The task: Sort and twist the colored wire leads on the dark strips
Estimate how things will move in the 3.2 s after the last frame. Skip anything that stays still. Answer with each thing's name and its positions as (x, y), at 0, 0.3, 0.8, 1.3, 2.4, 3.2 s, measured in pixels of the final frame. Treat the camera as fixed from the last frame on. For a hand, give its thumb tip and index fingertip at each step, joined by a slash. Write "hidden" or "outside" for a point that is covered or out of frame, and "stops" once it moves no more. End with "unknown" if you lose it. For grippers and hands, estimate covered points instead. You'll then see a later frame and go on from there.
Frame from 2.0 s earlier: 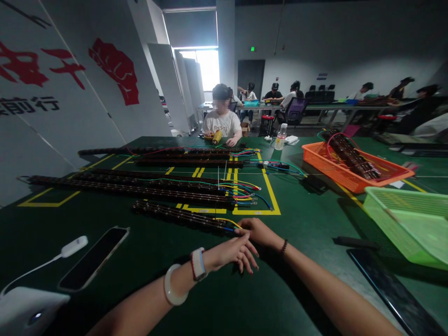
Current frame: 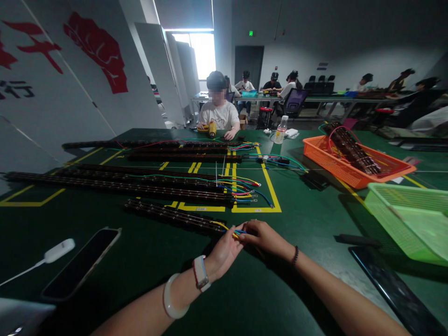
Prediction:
left hand: (237, 226)/(248, 223) (238, 226)/(250, 224) (239, 227)/(244, 231) (240, 228)/(244, 232) (238, 225)/(248, 231) (239, 225)/(247, 237)
right hand: (241, 237)/(243, 237) (241, 235)/(243, 240) (241, 235)/(241, 237) (244, 241)/(245, 239) (249, 251)/(249, 237) (248, 229)/(253, 233)

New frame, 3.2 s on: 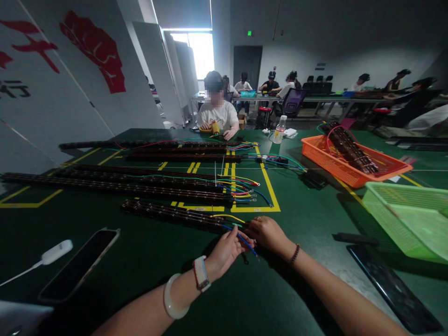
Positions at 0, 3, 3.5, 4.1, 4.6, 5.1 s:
right hand: (248, 229)/(252, 232) (253, 222)/(250, 222) (253, 223)/(249, 223) (239, 233)/(238, 224) (240, 229)/(242, 234) (239, 236)/(231, 230)

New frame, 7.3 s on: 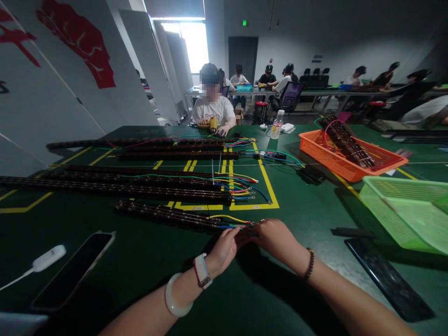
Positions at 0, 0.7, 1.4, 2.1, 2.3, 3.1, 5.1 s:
left hand: (242, 227)/(246, 226) (241, 223)/(245, 230) (241, 224)/(246, 229) (272, 316)/(285, 321) (271, 317)/(286, 329) (258, 251)/(250, 275) (234, 220)/(243, 219)
right hand: (253, 237)/(256, 234) (254, 221)/(257, 223) (251, 237)/(259, 240) (253, 226)/(258, 227) (251, 218)/(253, 218) (236, 222)/(237, 214) (235, 221)/(237, 224)

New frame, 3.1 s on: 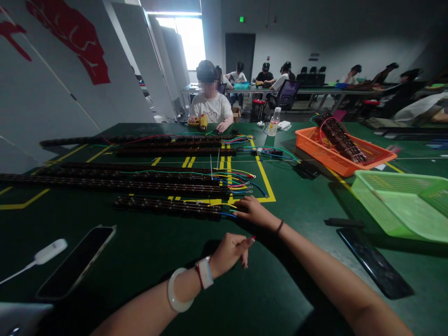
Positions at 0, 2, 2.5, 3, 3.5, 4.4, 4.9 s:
left hand: (255, 239)/(247, 261) (232, 212)/(241, 211) (229, 211)/(239, 212) (229, 212)/(230, 213) (230, 212)/(236, 212) (233, 214)/(241, 210) (232, 210)/(243, 206)
right hand: (234, 214)/(234, 207) (233, 213)/(235, 216) (232, 216)/(236, 217) (232, 225)/(225, 216) (236, 223)/(232, 218) (239, 216)/(245, 222) (236, 222)/(237, 229)

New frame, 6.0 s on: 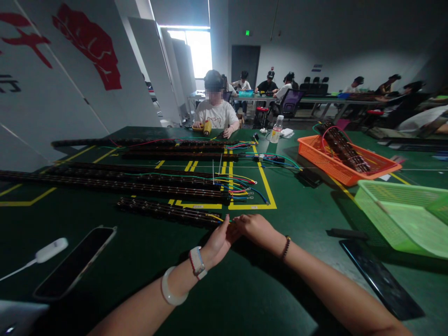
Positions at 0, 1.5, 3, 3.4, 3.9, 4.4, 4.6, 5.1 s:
right hand: (239, 225)/(236, 224) (255, 234)/(249, 228) (250, 211)/(250, 213) (248, 211)/(250, 212) (244, 221)/(251, 219) (249, 243)/(253, 246) (253, 243)/(253, 247) (260, 222)/(260, 223)

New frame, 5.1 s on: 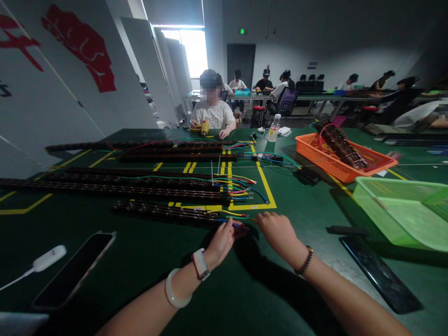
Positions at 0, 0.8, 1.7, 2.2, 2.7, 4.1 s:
left hand: (233, 217)/(239, 223) (232, 220)/(237, 227) (246, 230)/(249, 251) (246, 230)/(250, 251) (233, 234)/(233, 239) (178, 206)/(146, 196)
right hand: (261, 222)/(260, 223) (249, 226)/(261, 231) (248, 226)/(258, 233) (248, 228)/(257, 233) (253, 211)/(260, 224) (220, 176)/(226, 178)

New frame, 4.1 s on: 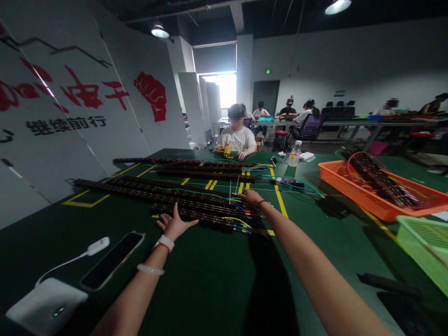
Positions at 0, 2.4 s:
short dark strip bundle with colored leads: (192, 217) (197, 200)
left hand: (197, 219)/(173, 206) (174, 185)/(181, 186)
right hand: (238, 195)/(243, 198) (223, 193)/(234, 192)

